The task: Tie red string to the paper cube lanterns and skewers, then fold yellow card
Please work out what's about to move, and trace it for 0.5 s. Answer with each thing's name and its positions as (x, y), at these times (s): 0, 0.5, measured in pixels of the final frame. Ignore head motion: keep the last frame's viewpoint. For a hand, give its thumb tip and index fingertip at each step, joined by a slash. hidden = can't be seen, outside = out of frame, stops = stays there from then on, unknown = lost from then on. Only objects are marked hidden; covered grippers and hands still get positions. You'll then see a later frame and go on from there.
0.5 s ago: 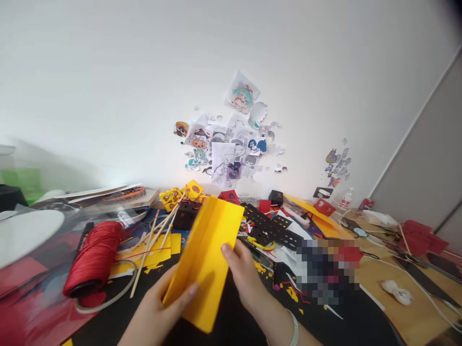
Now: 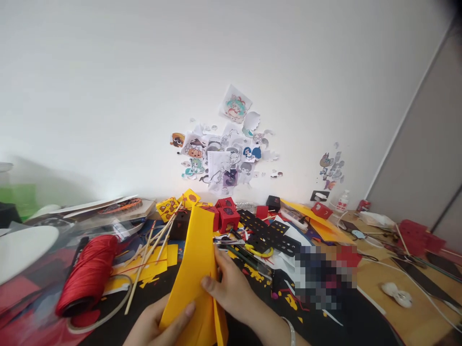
folded yellow card: (195, 279) (194, 257)
right hand: (205, 275)/(207, 245) (236, 242)/(223, 237)

